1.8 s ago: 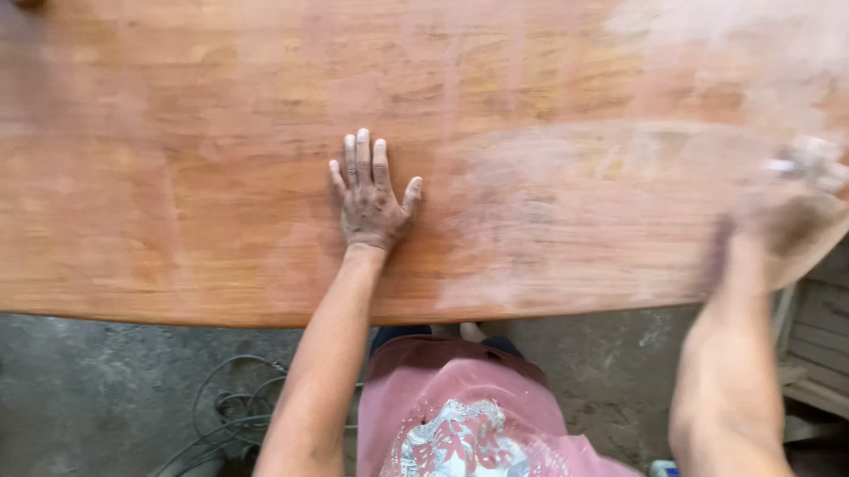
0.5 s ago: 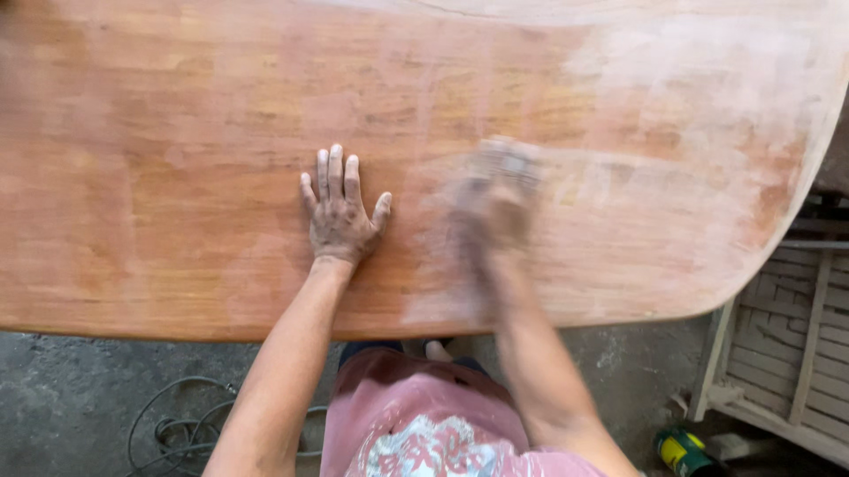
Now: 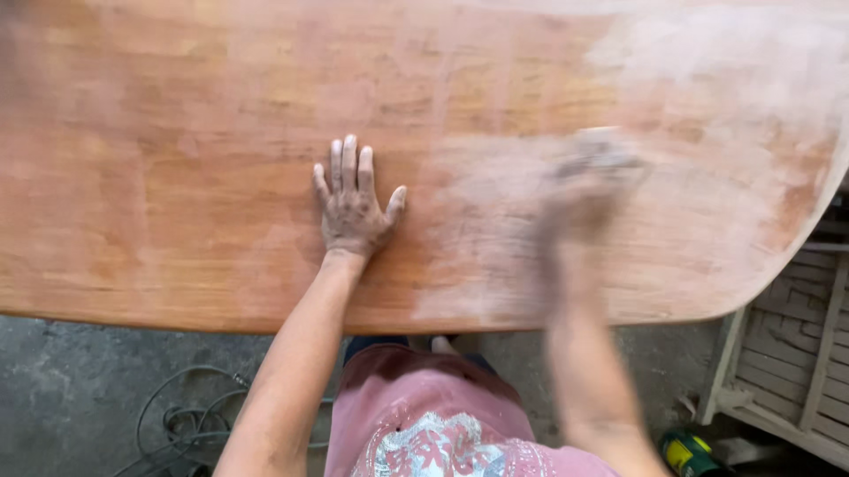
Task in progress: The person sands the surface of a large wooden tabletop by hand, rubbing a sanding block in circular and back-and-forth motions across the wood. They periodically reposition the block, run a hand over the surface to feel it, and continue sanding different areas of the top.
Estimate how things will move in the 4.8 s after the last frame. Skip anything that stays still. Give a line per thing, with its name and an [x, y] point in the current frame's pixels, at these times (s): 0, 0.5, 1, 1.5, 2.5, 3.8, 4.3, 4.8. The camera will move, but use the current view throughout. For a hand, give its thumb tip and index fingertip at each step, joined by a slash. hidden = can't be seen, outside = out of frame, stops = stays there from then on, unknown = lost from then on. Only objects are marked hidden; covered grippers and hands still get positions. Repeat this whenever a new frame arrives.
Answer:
folded sandpaper sanding block: [601, 156] [654, 186] [726, 198] [711, 145] [731, 226] [539, 271] [644, 373] outside
left hand: [405, 194]/[367, 152] [403, 199]/[369, 158] [404, 200]/[369, 158] [403, 197]/[369, 155] [401, 197]/[366, 156] [399, 191]/[368, 152] [414, 191]/[377, 148] [420, 270]/[397, 233]
right hand: [597, 170]/[616, 145] [649, 192]/[671, 169] [719, 182]/[748, 164] [695, 128]/[725, 105] [701, 205]/[729, 179] [534, 274]/[537, 246] [624, 389]/[638, 362] outside

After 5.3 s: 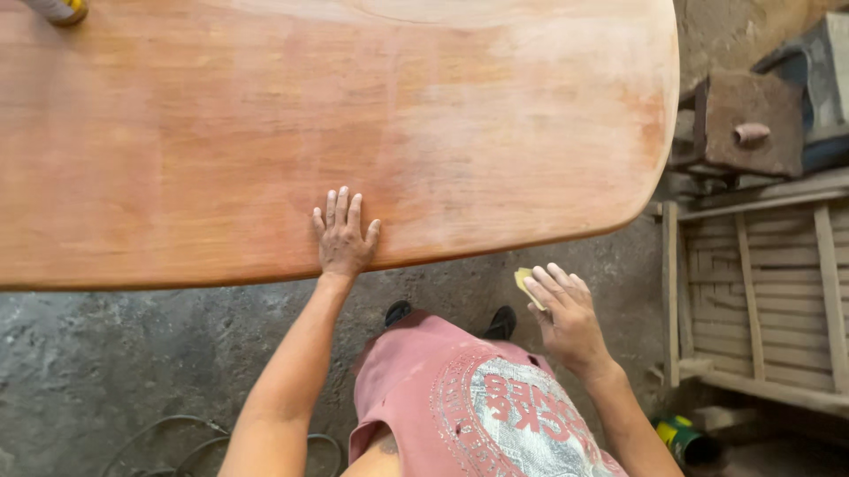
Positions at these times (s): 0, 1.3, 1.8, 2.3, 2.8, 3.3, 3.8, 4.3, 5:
folded sandpaper sanding block: [536, 286] [532, 160] [458, 229] [324, 253] [343, 257] [419, 255] [424, 243] [403, 229] [418, 224]
left hand: [379, 219]/[357, 190] [508, 162]/[512, 149] [479, 214]/[458, 207] [343, 232]/[317, 236] [364, 246]/[337, 251] [402, 240]/[385, 237] [413, 237]/[394, 227] [407, 219]/[391, 216] [416, 213]/[393, 204]
right hand: [534, 305]/[530, 280] [518, 140]/[516, 138] [461, 140]/[445, 124] [457, 113]/[440, 83] [462, 112]/[445, 82] [460, 111]/[443, 80] [462, 116]/[445, 88] stops

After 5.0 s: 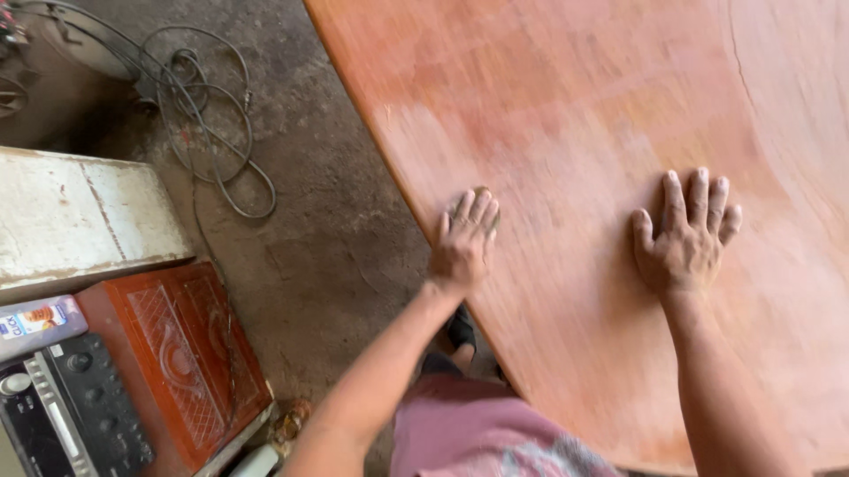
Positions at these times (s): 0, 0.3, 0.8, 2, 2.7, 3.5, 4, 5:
folded sandpaper sanding block: [474, 212] [463, 149] [479, 199] [467, 235] [420, 158] [398, 122] [433, 108] [354, 70]
left hand: [486, 204]/[486, 173] [480, 170]/[478, 141] [479, 186]/[477, 167] [459, 206]/[473, 186] [435, 186]/[424, 158] [431, 155]/[430, 133] [465, 146]/[466, 129] [386, 79]/[381, 46]

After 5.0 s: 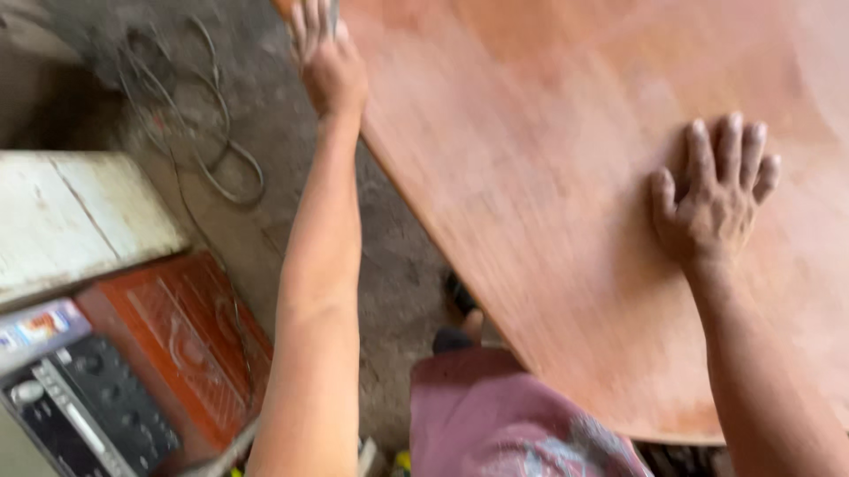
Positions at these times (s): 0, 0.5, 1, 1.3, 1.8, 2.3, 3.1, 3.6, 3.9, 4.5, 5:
folded sandpaper sanding block: [314, 23] [411, 164] [506, 287] [530, 407] [448, 423] [444, 333] [318, 302] [462, 262] [470, 237] [613, 278] [572, 208]
left hand: [354, 30]/outside [424, 170]/[412, 134] [524, 306]/[515, 267] [528, 426]/[531, 400] [448, 437]/[448, 421] [434, 351]/[446, 329] [293, 298]/[305, 292] [442, 238]/[454, 244] [464, 209]/[471, 218] [451, 2]/outside [444, 2]/outside

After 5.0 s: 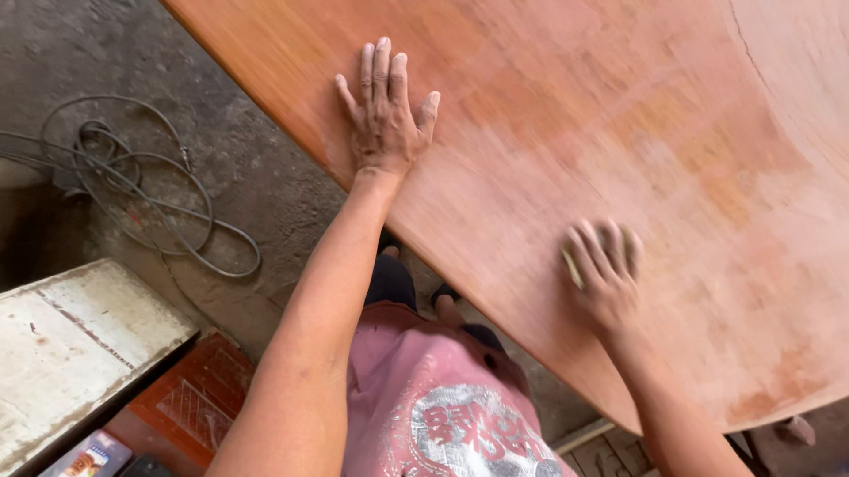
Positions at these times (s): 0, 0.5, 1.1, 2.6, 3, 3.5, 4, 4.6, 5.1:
folded sandpaper sanding block: [598, 253] [516, 169] [600, 213] [511, 109] [487, 109] [479, 126] [531, 171] [589, 211] [598, 179]
left hand: [438, 88]/[401, 42] [436, 89]/[401, 44] [433, 96]/[397, 51] [426, 91]/[393, 47] [422, 93]/[392, 47] [431, 96]/[394, 51] stops
right hand: [555, 242]/[563, 218] [495, 180]/[495, 147] [553, 198]/[563, 168] [491, 150]/[499, 110] [470, 146]/[472, 106] [458, 155]/[458, 124] [491, 182]/[495, 141] [542, 197]/[559, 171] [558, 179]/[571, 151]

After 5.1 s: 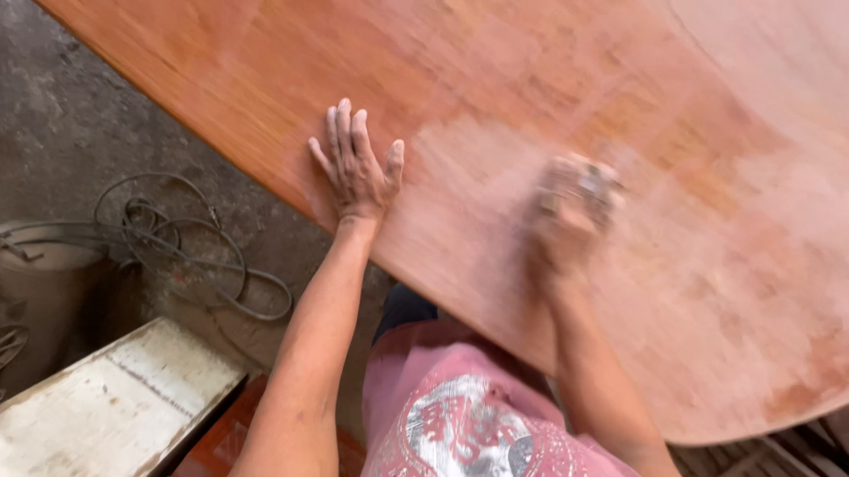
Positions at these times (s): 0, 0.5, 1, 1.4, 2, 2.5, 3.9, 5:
folded sandpaper sanding block: [580, 188] [566, 164] [573, 149] [668, 212] [698, 209] [842, 322] [607, 84] [638, 75]
right hand: [541, 194]/[549, 165] [517, 163]/[528, 133] [541, 163]/[553, 133] [617, 195]/[640, 165] [670, 207]/[710, 179] [806, 280]/outside [604, 109]/[624, 67] [597, 78]/[620, 28]

